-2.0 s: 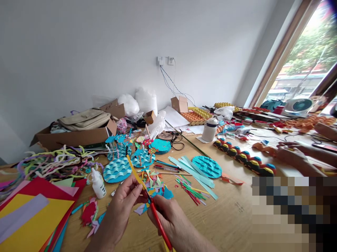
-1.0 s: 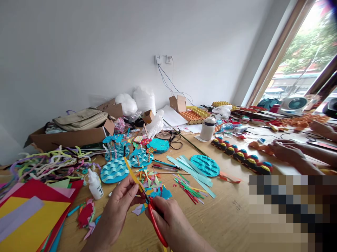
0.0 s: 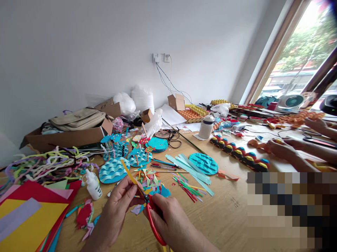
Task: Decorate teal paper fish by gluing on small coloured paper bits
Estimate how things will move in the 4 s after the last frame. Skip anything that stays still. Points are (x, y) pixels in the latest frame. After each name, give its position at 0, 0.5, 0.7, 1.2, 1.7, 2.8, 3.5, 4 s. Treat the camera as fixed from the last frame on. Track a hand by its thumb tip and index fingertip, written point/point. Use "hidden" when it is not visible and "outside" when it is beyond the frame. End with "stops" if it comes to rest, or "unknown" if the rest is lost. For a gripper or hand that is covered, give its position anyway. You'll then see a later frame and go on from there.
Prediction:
red-handled scissors: (150, 211) (150, 212) (150, 211) (151, 210) (150, 210) (151, 209) (153, 207) (163, 191)
yellow paper strip: (131, 177) (132, 178) (132, 177) (133, 178) (133, 179) (133, 180) (135, 181) (136, 182)
right hand: (149, 208)/(154, 217) (149, 209)/(153, 217) (150, 208)/(153, 216) (151, 208)/(154, 216) (151, 208)/(154, 215) (152, 208)/(155, 214) (153, 205)/(156, 213) (151, 197)/(155, 195)

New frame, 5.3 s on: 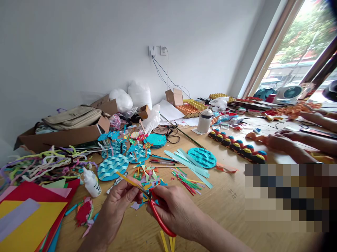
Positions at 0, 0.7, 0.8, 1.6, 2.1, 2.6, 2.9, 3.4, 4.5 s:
red-handled scissors: (154, 209) (154, 209) (153, 208) (155, 206) (154, 207) (153, 208) (154, 207) (162, 194) (158, 184)
right hand: (150, 206)/(157, 209) (153, 204)/(158, 207) (153, 204)/(159, 207) (154, 204)/(159, 207) (153, 205)/(158, 206) (153, 204)/(158, 207) (154, 205)/(158, 207) (151, 190)/(157, 196) (146, 183)/(150, 182)

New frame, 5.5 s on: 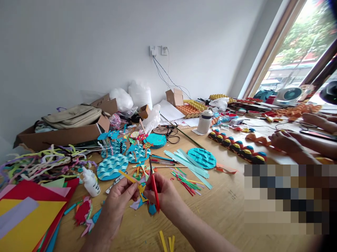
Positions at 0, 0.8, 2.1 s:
red-handled scissors: (154, 185) (157, 186) (185, 190)
yellow paper strip: (131, 179) (133, 178) (152, 198)
left hand: (140, 182)/(139, 185) (141, 183)/(140, 190) (158, 214)/(153, 217)
right hand: (143, 194)/(149, 187) (144, 190)/(151, 187) (176, 198)/(179, 195)

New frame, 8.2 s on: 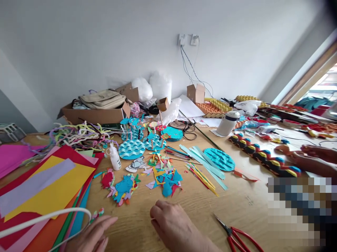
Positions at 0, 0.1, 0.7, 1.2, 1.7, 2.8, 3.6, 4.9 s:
teal paper fish: (124, 186) (124, 186) (124, 186) (123, 187) (123, 186) (135, 236) stops
right hand: (155, 220)/(154, 221) (148, 231)/(146, 231) (141, 194)/(136, 192) (132, 192)/(131, 188) (133, 190)/(130, 187) (141, 228)/(140, 220) (145, 232)/(139, 238) (128, 156)/(124, 150)

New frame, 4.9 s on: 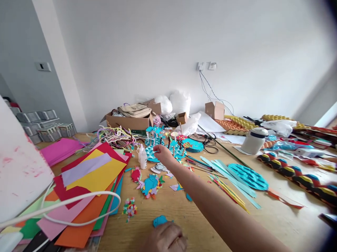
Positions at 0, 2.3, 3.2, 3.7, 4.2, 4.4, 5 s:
white glue bottle: (142, 157) (142, 157) (143, 155) (136, 146) (137, 148) (137, 149) (143, 153)
glue bottle with yellow label: hidden (166, 140) (186, 206) (186, 204) (186, 204) (186, 204) (193, 202)
right hand: (155, 156)/(151, 151) (166, 139)/(168, 134) (186, 205)/(182, 193) (186, 212)/(179, 192) (187, 215)/(180, 198) (185, 215)/(182, 203) (187, 208)/(182, 197)

